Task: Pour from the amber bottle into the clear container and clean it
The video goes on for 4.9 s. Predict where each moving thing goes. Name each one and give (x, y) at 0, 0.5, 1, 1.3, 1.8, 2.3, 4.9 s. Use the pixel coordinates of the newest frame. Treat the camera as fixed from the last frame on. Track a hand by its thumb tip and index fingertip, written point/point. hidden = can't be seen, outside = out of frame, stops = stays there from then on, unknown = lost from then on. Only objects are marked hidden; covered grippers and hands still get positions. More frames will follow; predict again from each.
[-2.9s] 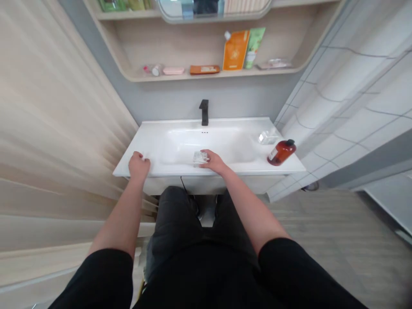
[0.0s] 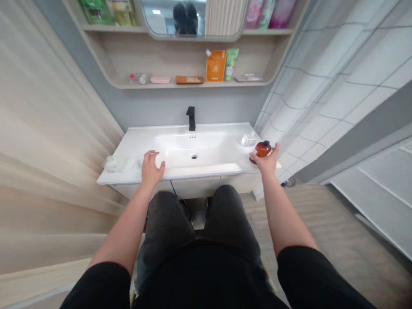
clear square container: (115, 164) (115, 164) (115, 164) (115, 164) (115, 164) (115, 164) (174, 148)
amber bottle: (261, 152) (202, 154) (196, 156) (195, 157) (195, 158) (195, 157) (199, 153)
black bottle cap: (267, 143) (195, 155) (189, 155) (189, 156) (186, 156) (188, 155) (128, 171)
left hand: (164, 162)/(160, 153) (191, 159)/(190, 153) (189, 153)/(189, 159) (188, 151)/(189, 159) (190, 154)/(188, 153) (188, 153)/(187, 155) (180, 153)/(172, 145)
right hand: (254, 151)/(273, 143) (204, 160)/(200, 147) (196, 162)/(195, 149) (196, 160)/(193, 150) (196, 159)/(195, 150) (195, 160)/(194, 150) (194, 161)/(198, 148)

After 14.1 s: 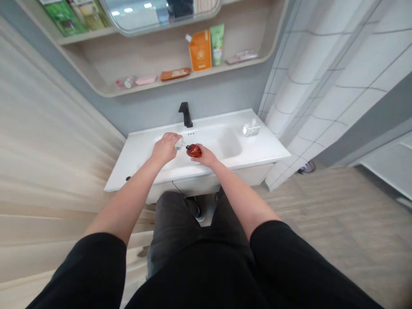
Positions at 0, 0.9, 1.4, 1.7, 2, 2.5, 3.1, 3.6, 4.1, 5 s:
clear square container: (180, 143) (181, 144) (182, 144) (183, 142) (184, 141) (185, 138) (188, 134) (191, 130) stops
left hand: (173, 149)/(182, 137) (175, 149)/(185, 138) (176, 148)/(186, 138) (178, 146)/(188, 136) (178, 144)/(189, 135) (180, 143)/(191, 135) (181, 139)/(194, 134) (188, 138)/(197, 137) (189, 141)/(197, 139) (187, 141)/(196, 142)

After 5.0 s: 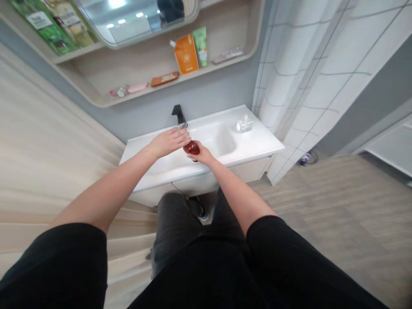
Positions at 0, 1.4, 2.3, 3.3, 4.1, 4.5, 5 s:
clear square container: (183, 130) (168, 157) (174, 160) (182, 161) stops
amber bottle: (192, 148) (196, 147) (252, 134) stops
white pump head with tube: hidden (136, 175) (136, 175) (136, 175) (145, 168) (159, 154) (173, 155)
left hand: (180, 143)/(189, 143) (174, 160)/(165, 157) (179, 164)/(170, 158) (164, 165)/(160, 158) (147, 173)/(144, 170) (161, 158)/(161, 152) (171, 159)/(175, 153)
right hand: (186, 156)/(191, 142) (188, 153)/(194, 140) (250, 132)/(261, 122) (181, 169)/(182, 158) stops

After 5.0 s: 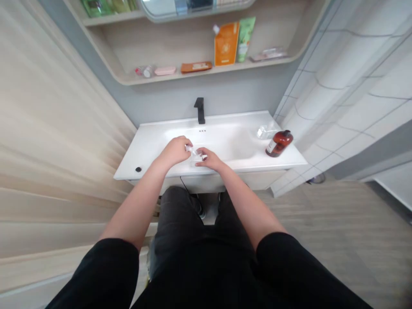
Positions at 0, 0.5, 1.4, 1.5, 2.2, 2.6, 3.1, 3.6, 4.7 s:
clear square container: (198, 159) (201, 157) (199, 158) (199, 157) (198, 157) (197, 159) (195, 161) (143, 146) (142, 146)
white pump head with tube: (191, 149) (195, 152) (194, 153) (194, 152) (193, 152) (194, 154) (193, 153) (139, 137) (136, 141)
left hand: (188, 153)/(193, 148) (200, 154)/(198, 147) (198, 156)/(189, 142) (196, 154)/(189, 143) (198, 157)/(192, 146) (196, 155)/(197, 154) (197, 156)/(197, 153) (148, 137)/(143, 139) (195, 163)/(194, 165)
right hand: (195, 165)/(196, 153) (196, 164)/(197, 153) (195, 166)/(196, 154) (195, 165)/(196, 154) (194, 165)/(196, 154) (196, 166)/(194, 153) (195, 166)/(192, 151) (195, 159)/(194, 147) (225, 138)/(223, 138)

